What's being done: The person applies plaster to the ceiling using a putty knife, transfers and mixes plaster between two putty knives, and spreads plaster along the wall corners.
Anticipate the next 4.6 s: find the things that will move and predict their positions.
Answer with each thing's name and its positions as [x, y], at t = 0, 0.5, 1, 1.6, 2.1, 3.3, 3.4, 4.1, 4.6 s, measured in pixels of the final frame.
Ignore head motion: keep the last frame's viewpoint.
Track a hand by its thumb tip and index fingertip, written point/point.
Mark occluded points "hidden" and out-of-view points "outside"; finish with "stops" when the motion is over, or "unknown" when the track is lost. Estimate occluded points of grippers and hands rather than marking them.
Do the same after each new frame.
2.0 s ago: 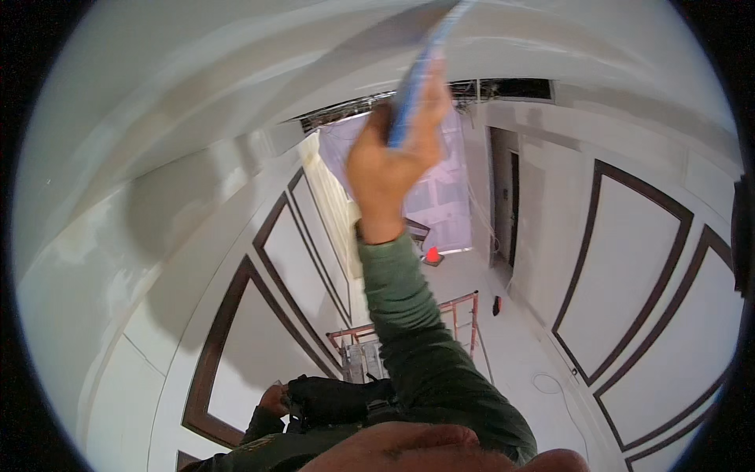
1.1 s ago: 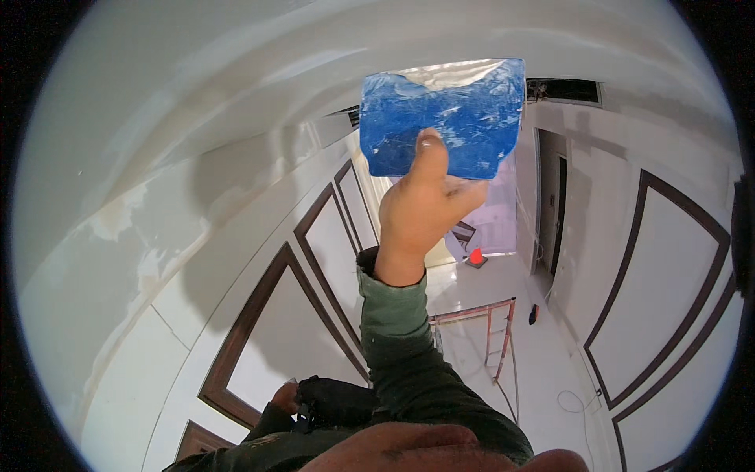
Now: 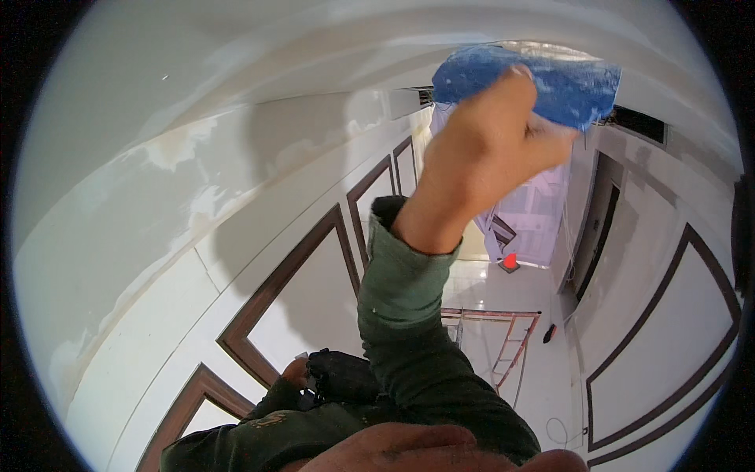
blue plastic scraper: [531, 85] [310, 79] [654, 119] [375, 115] [662, 120] [537, 81] [503, 77] [325, 137] [299, 50]
metal putty knife with teal handle: hidden hidden hidden hidden hidden [315, 359] [315, 361] [311, 391] [308, 397]
left hand: [312, 374]/[318, 371] [308, 369]/[311, 369] [314, 373]/[316, 366] [311, 370]/[313, 364] [324, 357]/[326, 354] [326, 378]/[331, 370] [325, 380]/[330, 371] [334, 407]/[331, 394] [324, 397]/[326, 396]
right hand: [536, 71]/[556, 70] [288, 123]/[326, 76] [599, 122]/[625, 112] [372, 141]/[401, 105] [625, 126]/[645, 118] [488, 105]/[545, 79] [452, 107]/[508, 72] [291, 168]/[308, 154] [231, 87]/[283, 49]

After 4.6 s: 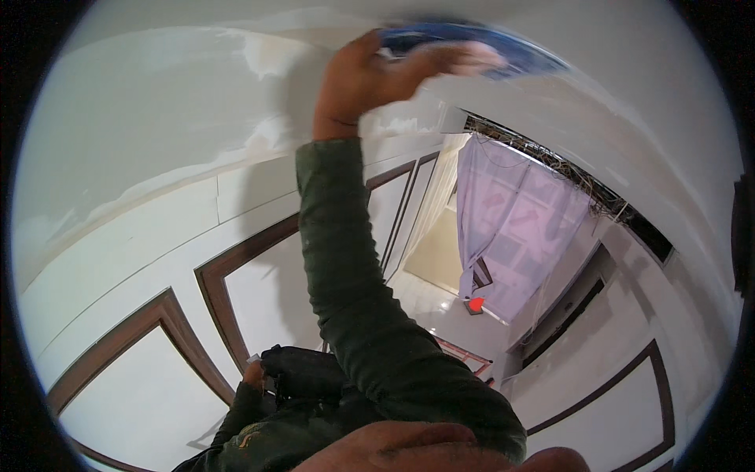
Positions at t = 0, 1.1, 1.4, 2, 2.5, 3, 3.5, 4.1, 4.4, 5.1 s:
blue plastic scraper: [466, 42] [340, 51] [466, 136] [510, 119] [325, 109] [499, 170] [469, 151] [385, 185] [387, 192] [319, 199]
metal putty knife with teal handle: [254, 360] [258, 369] [264, 361] [265, 358] [262, 364] [277, 325] [286, 292] [319, 193] [323, 184] [434, 214]
left hand: [269, 364]/[271, 364] [271, 366]/[272, 367] [275, 361]/[282, 363] [278, 371]/[280, 368] [275, 369]/[279, 368] [292, 342]/[296, 337] [295, 314]/[305, 305] [357, 218]/[351, 196] [348, 201]/[351, 193] [300, 214]/[293, 206]
right hand: [375, 29]/[455, 33] [302, 85]/[344, 46] [440, 177]/[424, 140] [458, 129]/[512, 112] [294, 136]/[324, 98] [453, 181]/[461, 173] [465, 180]/[466, 158] [405, 222]/[382, 200] [348, 254]/[343, 239] [435, 240]/[439, 223]

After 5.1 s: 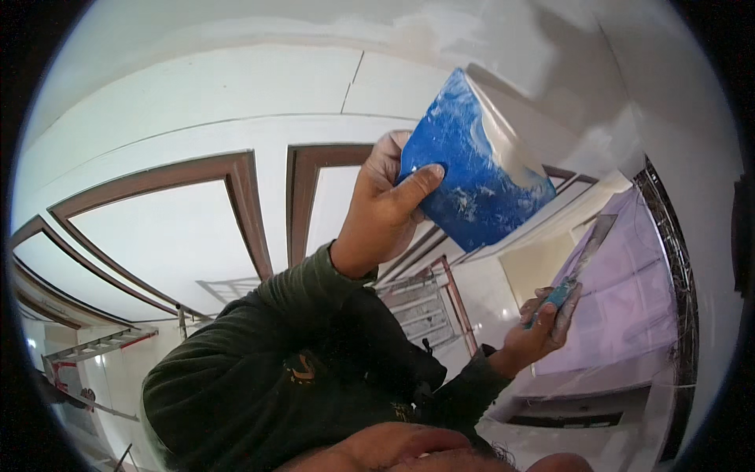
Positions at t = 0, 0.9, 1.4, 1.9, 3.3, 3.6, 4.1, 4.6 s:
blue plastic scraper: [472, 163] [450, 166] [436, 185] [406, 162] [415, 216] [424, 225] [456, 218] [509, 204]
metal putty knife with teal handle: [576, 271] [540, 237] [520, 203] [511, 258] [516, 240] [512, 251] [548, 263] [500, 299]
left hand: [434, 166]/[432, 150] [414, 151]/[420, 129] [414, 174]/[415, 154] [368, 145]/[376, 129] [383, 170]/[393, 157] [387, 174]/[401, 161] [413, 178]/[424, 164] [473, 192]/[469, 171]
right hand: [556, 303]/[570, 283] [550, 282]/[559, 252] [525, 244]/[535, 214] [521, 296]/[530, 271] [515, 267]/[526, 254] [518, 271]/[525, 257] [524, 290]/[538, 275] [488, 298]/[491, 285]

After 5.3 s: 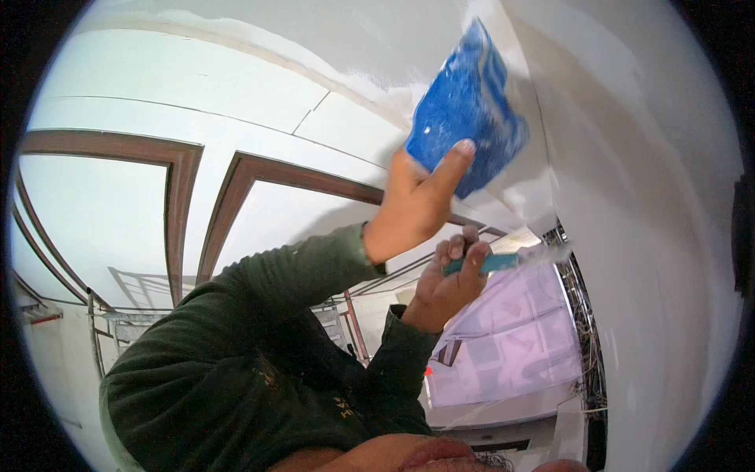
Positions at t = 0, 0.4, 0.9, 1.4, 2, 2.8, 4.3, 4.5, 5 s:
blue plastic scraper: [467, 116] [502, 73] [540, 49] [508, 73] [525, 64] [520, 51] [524, 53] [587, 110] [529, 85]
metal putty knife with teal handle: [514, 260] [509, 301] [504, 323] [498, 334] [497, 342] [491, 341] [493, 356] [498, 365] [493, 368]
left hand: [472, 150]/[474, 135] [516, 98]/[510, 74] [589, 99]/[565, 50] [524, 133]/[518, 100] [537, 115]/[525, 73] [536, 110]/[513, 52] [544, 104]/[538, 72] [586, 173]/[573, 83] [538, 144]/[522, 79]
right hand: [482, 242]/[476, 252] [484, 290]/[477, 291] [480, 310]/[472, 313] [476, 320]/[466, 325] [475, 328]/[467, 333] [468, 331]/[460, 333] [467, 344]/[460, 346] [476, 354]/[466, 354] [469, 355]/[460, 363]

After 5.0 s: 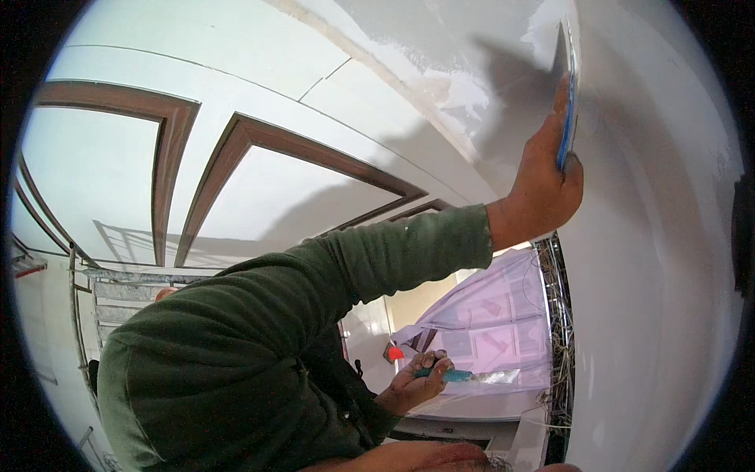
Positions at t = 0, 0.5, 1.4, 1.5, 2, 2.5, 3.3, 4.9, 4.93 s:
blue plastic scraper: [570, 100] [579, 81] [562, 87] [570, 80] [636, 166] [591, 276] [658, 255] [565, 420] [560, 414]
metal putty knife with teal handle: [471, 376] [469, 374] [453, 383] [454, 380] [449, 402] [434, 412] [432, 414] [413, 425] [413, 428]
left hand: [566, 164]/[565, 92] [580, 139]/[562, 60] [558, 153]/[550, 69] [570, 144]/[563, 66] [615, 237]/[637, 173] [564, 324]/[602, 244] [628, 326]/[657, 230] [511, 441]/[575, 432] [508, 436]/[572, 425]
right hand: [449, 359]/[438, 366] [444, 357]/[437, 365] [434, 368]/[424, 370] [432, 367]/[424, 369] [427, 381]/[420, 388] [415, 393]/[410, 394] [413, 392]/[404, 396] [396, 408]/[394, 410] [394, 407]/[393, 411]

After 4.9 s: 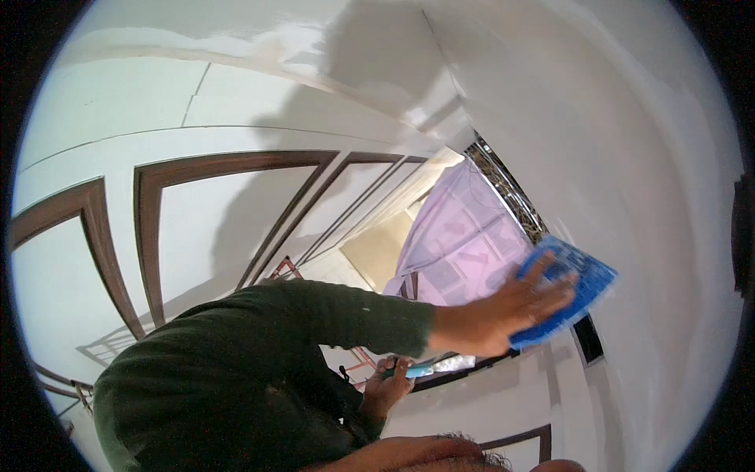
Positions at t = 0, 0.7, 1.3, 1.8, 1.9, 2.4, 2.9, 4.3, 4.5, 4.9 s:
blue plastic scraper: [558, 291] [305, 215] [230, 236] [243, 212] [248, 203] [237, 189] [204, 177] [218, 186] [223, 185] [218, 191]
metal putty knife with teal handle: [432, 369] [410, 303] [376, 239] [366, 224] [371, 223] [375, 262] [337, 249] [321, 225] [300, 232] [321, 224]
left hand: [520, 334]/[574, 296] [294, 236]/[302, 230] [213, 239]/[218, 231] [213, 215]/[228, 204] [217, 209]/[234, 198] [207, 199]/[227, 189] [173, 188]/[195, 171] [198, 191]/[214, 190] [204, 194]/[220, 192] [200, 198]/[216, 197]
right hand: [404, 359]/[405, 363] [381, 304]/[376, 315] [362, 251]/[350, 256] [363, 241]/[347, 224] [366, 242]/[358, 218] [377, 277]/[365, 257] [349, 276]/[351, 249] [333, 243]/[335, 222] [314, 253]/[313, 229] [330, 243]/[330, 224]

